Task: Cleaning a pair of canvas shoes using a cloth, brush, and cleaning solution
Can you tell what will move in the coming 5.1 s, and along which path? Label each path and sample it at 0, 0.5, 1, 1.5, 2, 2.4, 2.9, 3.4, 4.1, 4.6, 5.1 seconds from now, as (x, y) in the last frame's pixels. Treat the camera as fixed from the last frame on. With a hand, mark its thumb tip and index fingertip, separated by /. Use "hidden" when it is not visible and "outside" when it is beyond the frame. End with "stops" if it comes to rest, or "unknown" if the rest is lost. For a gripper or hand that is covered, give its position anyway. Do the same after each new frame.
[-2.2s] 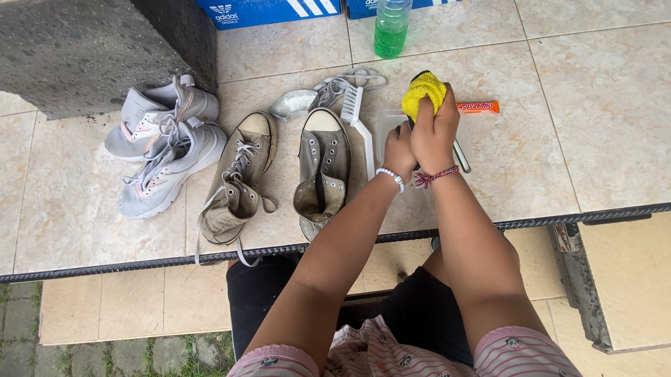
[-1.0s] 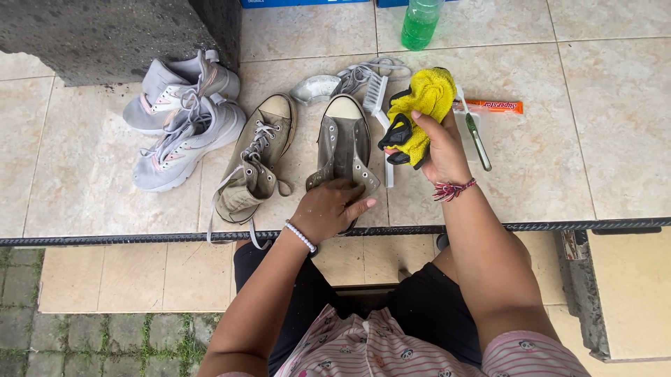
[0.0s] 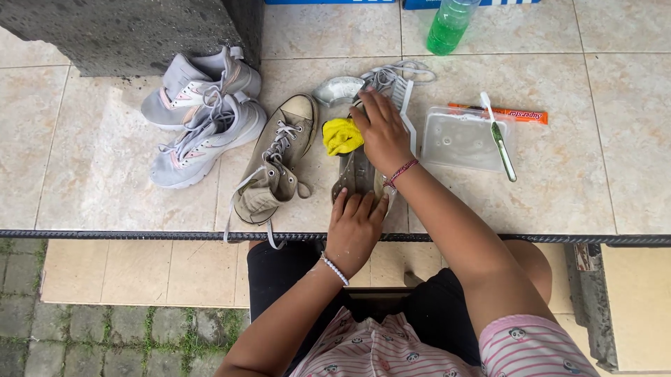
yellow and gray cleaning cloth: (346, 133) (370, 177) (366, 116) (371, 183) (392, 106) (365, 138) (370, 180) (364, 115) (371, 175) (382, 126) (373, 170)
left hand: (378, 218)/(385, 197) (379, 227)/(370, 202) (372, 232)/(347, 204) (382, 232)/(347, 184) (332, 176)/(329, 173) (326, 176)/(324, 175) (323, 175)/(322, 172) (323, 175)/(322, 173) (318, 180)/(313, 179) (321, 182)/(320, 183) (320, 183)/(320, 183)
right hand: (363, 125)/(354, 110) (388, 195)/(380, 194) (372, 143)/(368, 121) (374, 207)/(365, 211) (384, 134)/(389, 101) (361, 163)/(354, 152) (383, 197)/(368, 195) (374, 145)/(361, 118) (374, 213)/(355, 209) (389, 125)/(395, 104) (374, 189)/(360, 176)

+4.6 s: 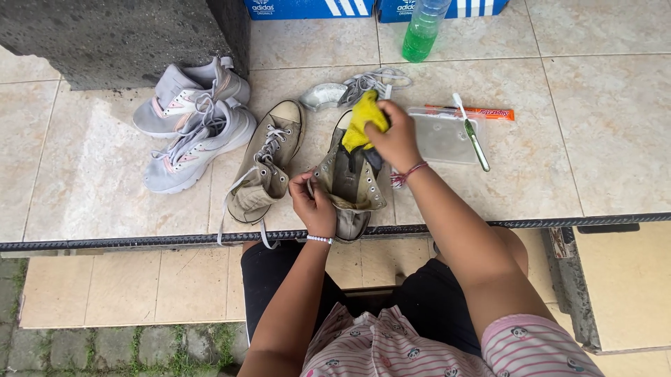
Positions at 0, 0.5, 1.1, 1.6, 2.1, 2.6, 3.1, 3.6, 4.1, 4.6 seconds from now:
yellow and gray cleaning cloth: (364, 126) (358, 166) (375, 128) (363, 193) (349, 128) (358, 178) (354, 173) (361, 164) (386, 153) (371, 162)
left hand: (310, 179)/(308, 180) (309, 180)/(308, 180) (311, 181)/(312, 180) (309, 181)/(309, 181) (310, 180)/(310, 180) (311, 181)/(309, 181) (320, 185)/(322, 185) (311, 177)/(312, 180) (331, 147)/(334, 142) (332, 167)/(309, 150)
right hand: (370, 124)/(374, 105) (359, 185)/(346, 173) (371, 136)/(382, 108) (369, 206)/(356, 211) (356, 146)/(339, 127) (366, 204)/(359, 210) (353, 185)/(347, 187) (376, 165)/(360, 167) (401, 155)/(388, 148) (383, 168)/(370, 158)

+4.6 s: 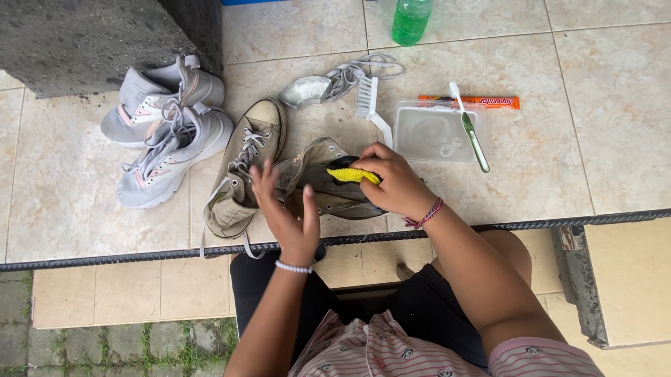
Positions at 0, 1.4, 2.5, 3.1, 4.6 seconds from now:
yellow and gray cleaning cloth: (353, 173) (333, 165) (354, 188) (341, 157) (433, 110)
unlaced gray canvas high-top shoe: (330, 183) (331, 185) (341, 186) (342, 181) (353, 175)
left hand: (306, 186)/(277, 169) (309, 133)/(296, 141) (319, 134)/(315, 135) (314, 143)/(318, 138) (312, 141)/(313, 137)
right hand: (367, 179)/(352, 169) (309, 166)/(306, 152) (333, 208)/(334, 202) (328, 158)/(333, 135) (442, 93)/(447, 114)

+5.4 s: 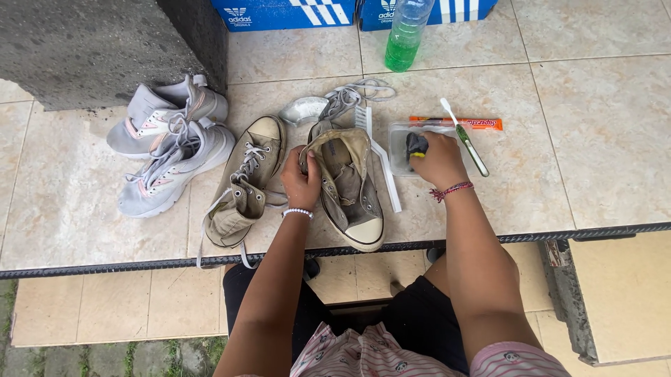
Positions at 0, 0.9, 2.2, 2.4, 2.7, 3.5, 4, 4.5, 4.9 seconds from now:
yellow and gray cleaning cloth: (418, 146) (419, 151) (418, 138) (419, 137) (424, 137) (444, 131) (425, 134) (422, 135) (407, 141)
left hand: (308, 153)/(310, 150) (426, 124)/(424, 123) (406, 118)/(425, 128) (407, 116)/(422, 126) (410, 116)/(425, 125) (426, 115)/(435, 103) (426, 130)/(416, 117) (358, 194)/(342, 170) (355, 203)/(341, 179)
right hand: (411, 156)/(418, 138) (443, 119)/(423, 119) (423, 120)/(412, 131) (422, 116)/(412, 128) (425, 116)/(416, 130) (440, 114)/(427, 136) (435, 117)/(432, 118) (420, 134)/(427, 123) (404, 144)/(414, 115)

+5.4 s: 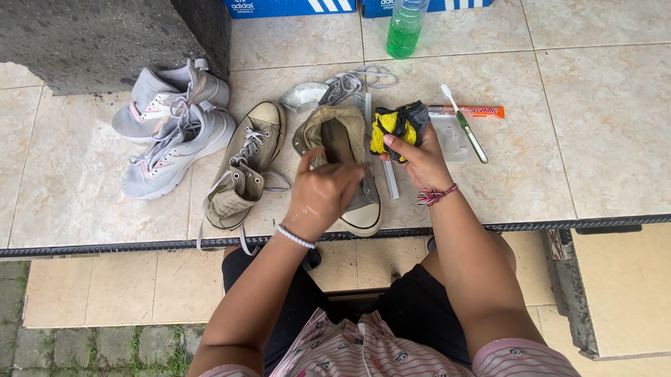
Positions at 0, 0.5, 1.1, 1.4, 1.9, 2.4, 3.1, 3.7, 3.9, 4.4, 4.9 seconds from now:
yellow and gray cleaning cloth: (397, 128) (378, 162) (327, 127) (328, 150) (332, 144) (339, 154) (350, 169) (342, 127) (335, 140) (338, 174) (389, 146)
unlaced gray canvas high-top shoe: (342, 165) (341, 173) (334, 169) (344, 172) (344, 175) (350, 166) (354, 171) (350, 168) (349, 169) (354, 171) (347, 166)
left hand: (360, 174)/(363, 175) (360, 237)/(361, 223) (362, 239)/(357, 228) (311, 152)/(286, 139) (315, 152)/(319, 132) (324, 160)/(322, 131) (324, 160)/(319, 133) (318, 163)/(322, 138) (318, 164)/(318, 136) (322, 155)/(320, 132) (324, 179)/(300, 148)
right hand: (384, 137)/(394, 116) (370, 184)/(366, 158) (334, 140)/(337, 119) (333, 176)/(332, 148) (327, 148)/(333, 130) (332, 155)/(327, 139) (348, 189)/(357, 185) (327, 150)/(328, 138) (329, 162)/(330, 147) (345, 202)/(352, 196) (395, 143)/(391, 130)

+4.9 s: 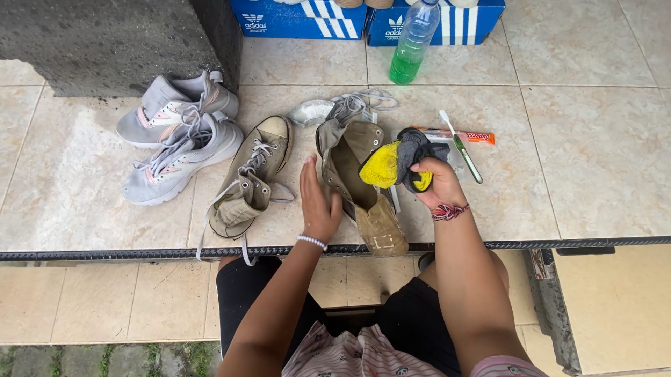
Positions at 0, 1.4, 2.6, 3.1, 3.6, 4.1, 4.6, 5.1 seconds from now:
yellow and gray cleaning cloth: (402, 162) (361, 206) (372, 207) (462, 141) (423, 147) (418, 149) (430, 140) (429, 137)
unlaced gray canvas high-top shoe: (356, 180) (353, 177) (355, 177) (355, 181) (340, 184) (345, 188) (352, 188) (353, 188)
left hand: (332, 191)/(313, 161) (345, 153)/(353, 157) (358, 177)/(355, 166) (372, 161)/(360, 143) (320, 169)/(325, 165) (332, 173)/(340, 165) (348, 159)/(347, 155) (354, 160)/(351, 156)
right hand: (407, 159)/(404, 148) (383, 229)/(364, 208) (375, 236)/(362, 216) (467, 145)/(468, 129) (421, 160)/(426, 133) (417, 161)/(427, 153) (433, 145)/(425, 128) (426, 140)/(427, 132)

